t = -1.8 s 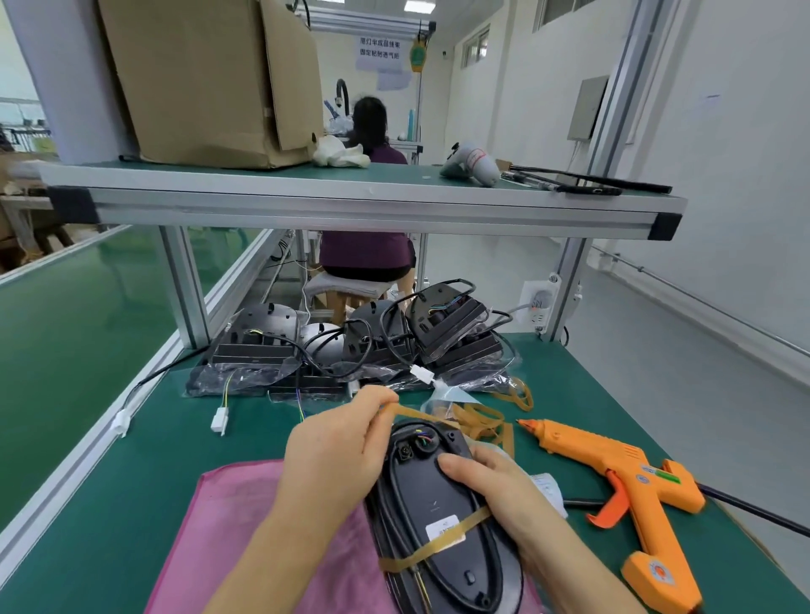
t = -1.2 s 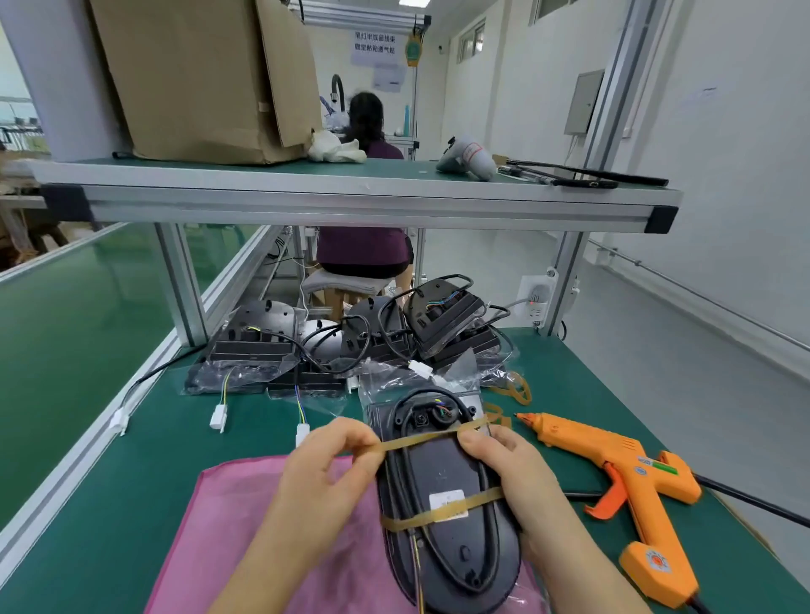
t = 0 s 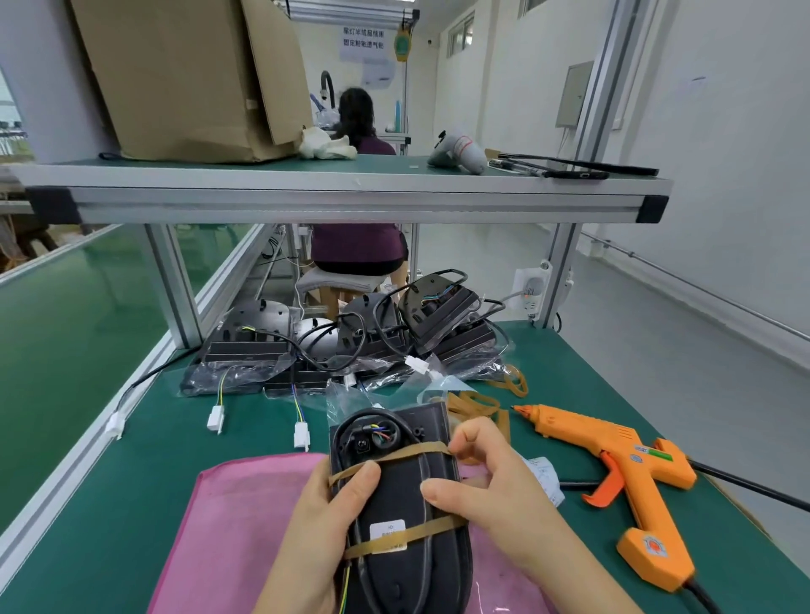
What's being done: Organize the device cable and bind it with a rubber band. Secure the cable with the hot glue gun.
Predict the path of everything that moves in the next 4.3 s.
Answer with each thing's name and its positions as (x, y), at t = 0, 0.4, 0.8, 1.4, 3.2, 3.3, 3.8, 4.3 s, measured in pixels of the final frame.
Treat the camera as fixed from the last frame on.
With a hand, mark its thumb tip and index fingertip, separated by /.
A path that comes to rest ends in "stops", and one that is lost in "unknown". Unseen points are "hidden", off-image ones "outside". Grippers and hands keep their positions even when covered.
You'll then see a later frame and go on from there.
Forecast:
black device with cable: (400, 516) (415, 507) (399, 538) (395, 578) (388, 579) stops
orange hot glue gun: (623, 453) (623, 453) (623, 453) (623, 453) (647, 391) (625, 393) (573, 438) (559, 479)
tan rubber band: (395, 454) (411, 442) (393, 470) (384, 507) stops
left hand: (382, 477)/(382, 454) (398, 504)/(381, 439) (378, 522)/(381, 469) (372, 560)/(374, 531) (370, 558)/(366, 529) (369, 556)/(366, 528) (362, 551)/(365, 529) (363, 549)/(364, 527)
right hand: (426, 497)/(446, 459) (452, 481)/(460, 451) (428, 500)/(437, 475) (416, 525)/(427, 502) (671, 420)/(616, 423) (633, 437)/(592, 436) (564, 512)/(536, 491) (558, 544)/(538, 521)

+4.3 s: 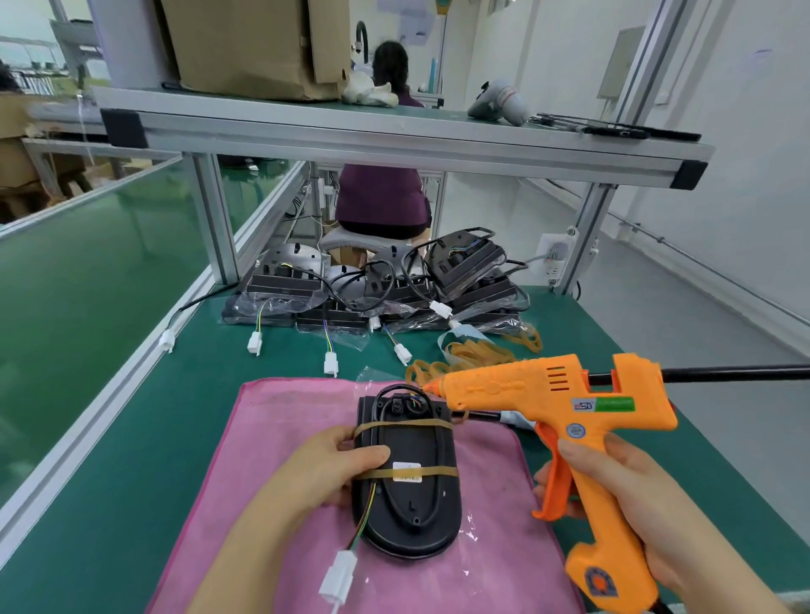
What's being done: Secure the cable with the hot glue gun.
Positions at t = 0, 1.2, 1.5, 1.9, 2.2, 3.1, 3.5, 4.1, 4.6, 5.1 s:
black device with cable: (406, 473) (406, 475) (406, 474) (406, 474) (406, 475) (407, 475) (408, 475) (400, 458) (373, 459) (281, 346)
orange hot glue gun: (567, 400) (570, 410) (555, 405) (574, 413) (621, 374) (642, 395) (633, 402) (625, 398) (518, 317) (518, 317)
tan rubber band: (404, 423) (403, 424) (404, 424) (403, 423) (404, 423) (405, 423) (404, 423) (402, 405) (404, 408) (326, 343)
left hand: (387, 451)/(387, 436) (393, 453)/(387, 439) (386, 454)/(385, 436) (386, 452)/(385, 436) (385, 452)/(385, 437) (387, 453)/(385, 437) (386, 456)/(386, 442) (376, 442)/(381, 423) (354, 427)/(376, 400) (323, 422)/(333, 400)
right hand: (561, 448)/(543, 437) (560, 463)/(549, 451) (550, 457)/(536, 442) (569, 467)/(553, 452) (606, 423)/(579, 417) (639, 396)/(636, 416) (625, 404)/(649, 420) (597, 347)/(607, 355) (404, 383)/(392, 396) (343, 334)/(320, 349)

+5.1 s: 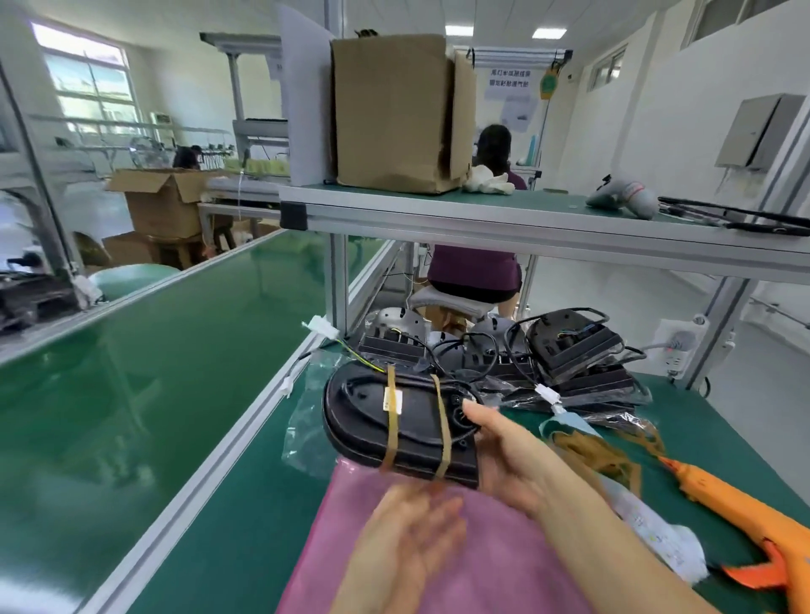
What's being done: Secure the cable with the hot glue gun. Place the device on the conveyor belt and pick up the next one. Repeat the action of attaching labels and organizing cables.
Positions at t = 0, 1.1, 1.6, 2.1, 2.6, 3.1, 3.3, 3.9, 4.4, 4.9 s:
black device with cable: (402, 420) (50, 464) (21, 490) (58, 480) hidden hidden hidden hidden hidden hidden
black device with cable: (394, 337) (394, 337) (394, 337) (394, 337) (394, 337) (385, 317) (390, 340) (450, 468) (452, 520) (450, 530)
tan rubber band: (444, 424) (57, 467) (20, 487) (53, 476) hidden hidden hidden hidden hidden hidden
left hand: (430, 502)/(438, 480) (71, 482)/(70, 497) unknown
right hand: (455, 414)/(428, 422) (91, 456)/(104, 478) (73, 501)/(98, 517) (331, 368)/(326, 375) (397, 364)/(408, 328) (395, 341)/(402, 309) (402, 374)/(403, 336) (462, 572)/(469, 491) (464, 567)/(471, 545) (629, 473)/(621, 474)

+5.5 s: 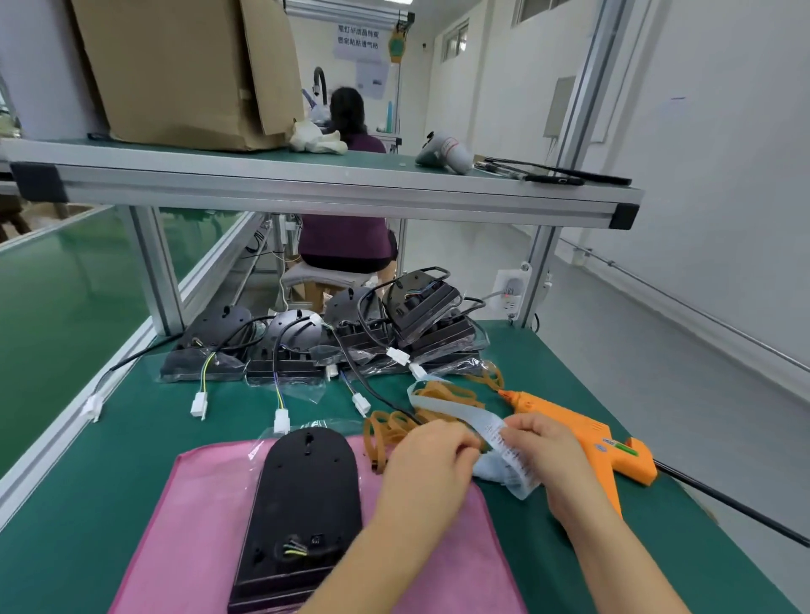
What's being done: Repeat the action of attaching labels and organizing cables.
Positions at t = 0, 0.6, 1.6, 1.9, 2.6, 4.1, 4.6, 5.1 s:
strip of label backing paper: (501, 446) (495, 460) (491, 446) (463, 408) (499, 458) stops
small white label: hidden hidden hidden (421, 401) (326, 473) (315, 475) stops
left hand: (471, 436)/(478, 439) (489, 441)/(491, 460) (451, 413)/(459, 426) (409, 396)/(407, 407) (319, 462)/(315, 469) (304, 456)/(295, 458) (297, 451)/(290, 452) (288, 493)/(247, 547)
right hand: (501, 433)/(497, 431) (505, 455)/(504, 437) (517, 448)/(508, 440) (451, 422)/(451, 440) (328, 468)/(334, 477) (314, 464)/(325, 463) (333, 461)/(332, 456) (391, 529)/(433, 554)

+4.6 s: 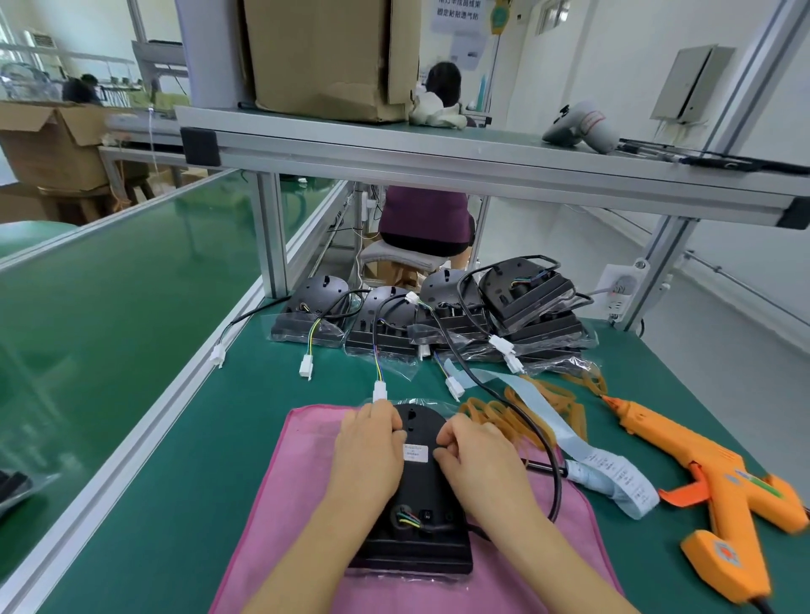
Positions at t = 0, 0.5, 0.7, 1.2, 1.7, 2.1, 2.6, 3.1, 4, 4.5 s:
black device with cable: (415, 494) (413, 494) (414, 495) (415, 494) (423, 470) (425, 466) (427, 455) (445, 469) (469, 489) (486, 448)
small white label: (415, 453) (416, 454) (416, 453) (416, 452) (428, 429) (431, 427) (431, 416) (452, 429) (472, 447) (499, 409)
left hand: (400, 424)/(395, 425) (395, 464)/(352, 506) (399, 470)/(353, 499) (409, 479)/(387, 484) (411, 456)/(400, 446) (410, 459)/(396, 429) (414, 458)/(395, 419) (431, 475)/(414, 425) (442, 346)/(444, 336) (482, 296)/(466, 303)
right hand: (436, 441)/(436, 436) (496, 519)/(544, 556) (496, 513)/(489, 548) (484, 514)/(475, 515) (480, 485)/(498, 477) (466, 477)/(479, 450) (461, 477)/(496, 420) (472, 428)/(484, 372) (484, 445)/(462, 436) (513, 409)/(493, 394)

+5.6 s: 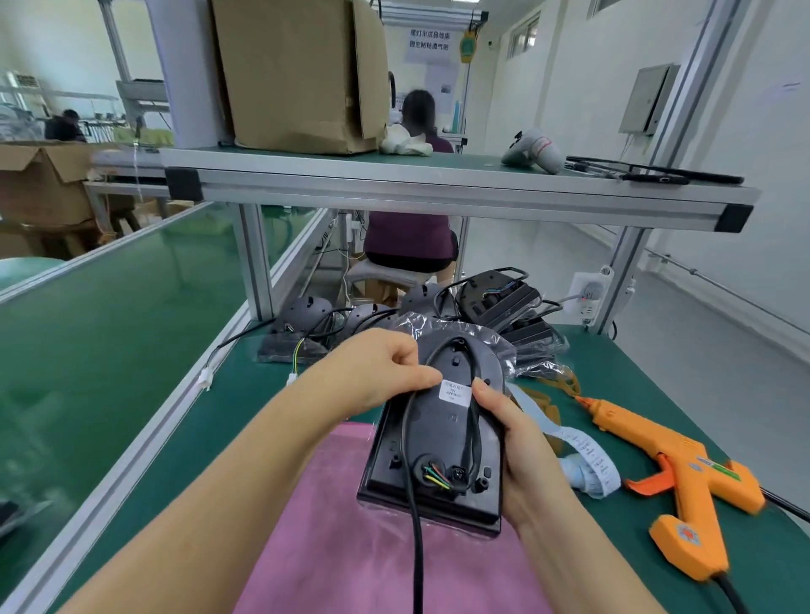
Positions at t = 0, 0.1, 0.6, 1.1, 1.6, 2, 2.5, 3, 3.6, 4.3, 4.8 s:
black device with cable: (438, 433) (434, 430) (423, 431) (400, 404) (394, 385) (406, 397) (421, 428) (430, 470) (433, 513) (448, 510) (420, 494)
small white label: (454, 392) (456, 390) (436, 394) (412, 378) (394, 357) (411, 367) (425, 395) (441, 437) (430, 463) (424, 473) (420, 481)
tan rubber band: hidden hidden hidden hidden hidden hidden hidden hidden hidden (531, 402) (441, 356)
left hand: (440, 377)/(400, 378) (440, 386)/(405, 374) (416, 398)/(419, 413) (393, 378)/(404, 399) (375, 362)/(389, 377) (388, 372)/(391, 383) (401, 404)/(408, 411) (417, 442)/(417, 438) (481, 353)/(483, 348) (528, 399)/(530, 398) (433, 352)/(434, 352)
right hand: (468, 387)/(439, 389) (466, 383)/(440, 388) (448, 384)/(426, 393) (397, 490)/(378, 489) (453, 454)/(444, 442) (486, 402)/(474, 398) (463, 408)/(450, 372) (460, 429)/(438, 430) (437, 456)/(431, 466) (432, 463)/(426, 469) (436, 477)/(458, 407)

